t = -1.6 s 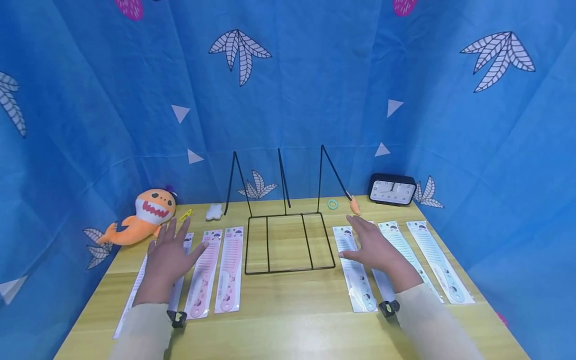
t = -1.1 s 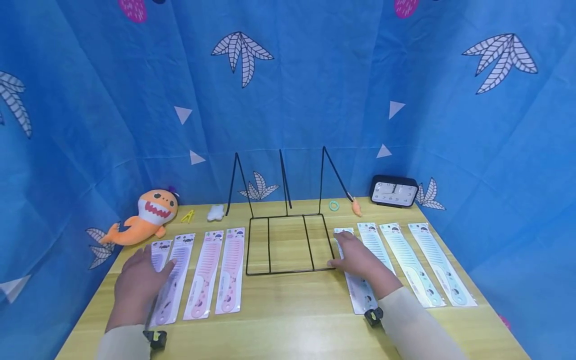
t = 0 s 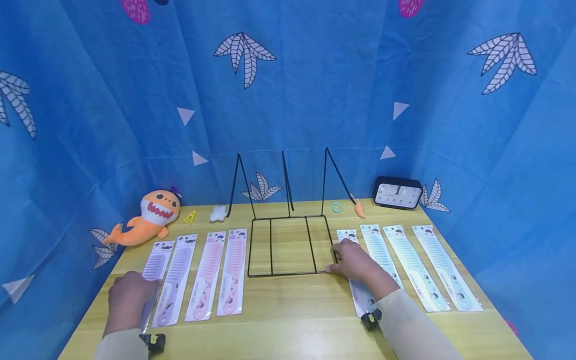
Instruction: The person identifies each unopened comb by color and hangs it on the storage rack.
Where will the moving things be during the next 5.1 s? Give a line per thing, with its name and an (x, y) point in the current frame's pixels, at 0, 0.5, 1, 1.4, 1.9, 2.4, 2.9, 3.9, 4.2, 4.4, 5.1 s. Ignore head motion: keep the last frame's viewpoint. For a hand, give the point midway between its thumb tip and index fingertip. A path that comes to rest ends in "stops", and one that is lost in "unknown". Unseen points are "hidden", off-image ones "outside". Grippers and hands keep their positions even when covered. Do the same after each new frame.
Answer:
packaged purple comb: (151, 277) (148, 283) (145, 271) (162, 240) (214, 255) (260, 248) (266, 239) (273, 197) (280, 192) stops
left hand: (151, 287) (146, 280) (145, 255) (172, 231) (219, 249) (256, 245) (261, 238) (269, 199) (274, 195) stops

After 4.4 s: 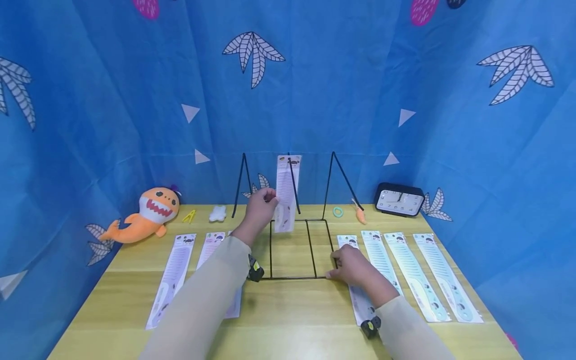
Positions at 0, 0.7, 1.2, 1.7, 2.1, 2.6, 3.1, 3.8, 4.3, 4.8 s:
packaged purple comb: (172, 281) (172, 281) (172, 281) (172, 281) (172, 281) (169, 279) (167, 278) (191, 236) (223, 245) (269, 247)
left hand: (280, 197) (279, 197) (253, 219) (191, 249) (176, 268) unknown

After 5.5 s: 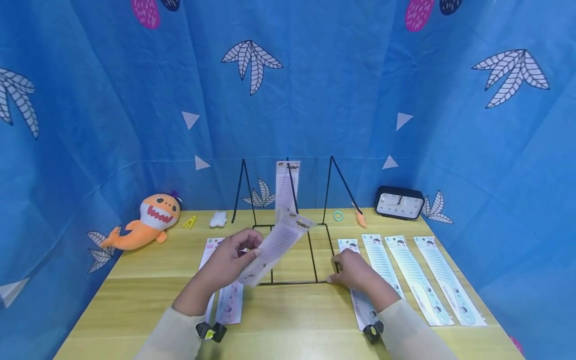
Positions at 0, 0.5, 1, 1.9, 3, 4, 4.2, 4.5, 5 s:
packaged purple comb: (275, 247) (272, 247) (275, 240) (281, 208) (287, 201) stops
packaged pink comb: (207, 263) (207, 263) (207, 263) (207, 263) (207, 263) (207, 263) (207, 263) (202, 280) (200, 284)
left hand: (265, 246) (265, 245) (266, 238) (275, 209) (268, 214) (202, 274) stops

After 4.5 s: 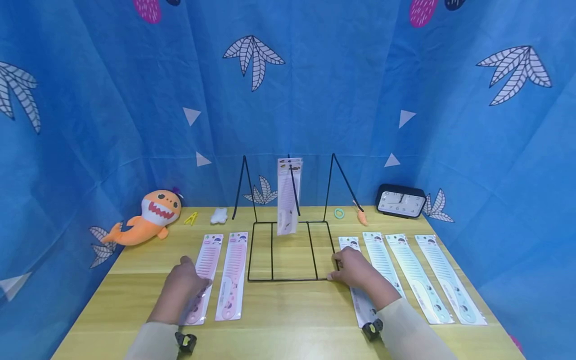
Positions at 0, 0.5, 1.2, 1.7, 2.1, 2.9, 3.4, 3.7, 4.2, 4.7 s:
packaged pink comb: (203, 277) (202, 279) (190, 269) (206, 243) (213, 250) (223, 247) (232, 235) (239, 218) (245, 203) (247, 195)
left hand: (199, 271) (200, 274) (186, 257) (197, 248) (204, 254) (213, 251) (222, 239) (231, 226) (237, 213) (241, 208)

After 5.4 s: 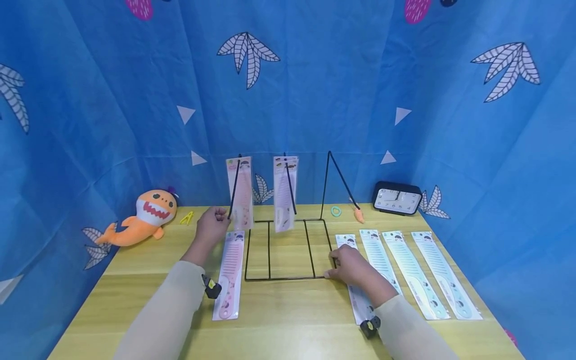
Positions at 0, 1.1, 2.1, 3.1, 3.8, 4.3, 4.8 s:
packaged pink comb: (229, 275) (229, 275) (202, 279) (195, 279) (197, 243) (212, 258) (226, 258)
left hand: (231, 215) (217, 266) (209, 270) (196, 261) (198, 235) (216, 247) (226, 252)

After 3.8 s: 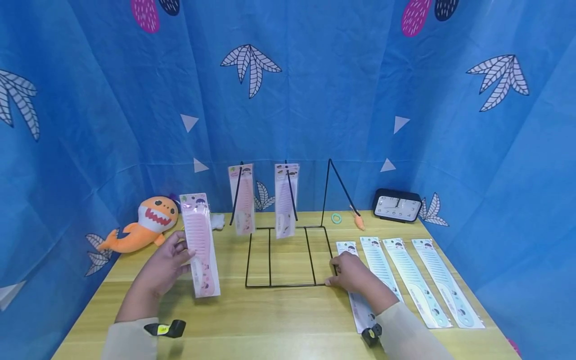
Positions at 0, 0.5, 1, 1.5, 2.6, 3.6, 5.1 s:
packaged pink comb: (201, 245) (215, 259) (229, 260) (230, 257) (241, 214) (242, 209) (242, 209)
left hand: (200, 240) (218, 252) (228, 256) (228, 254) (232, 218) (231, 218) (255, 271)

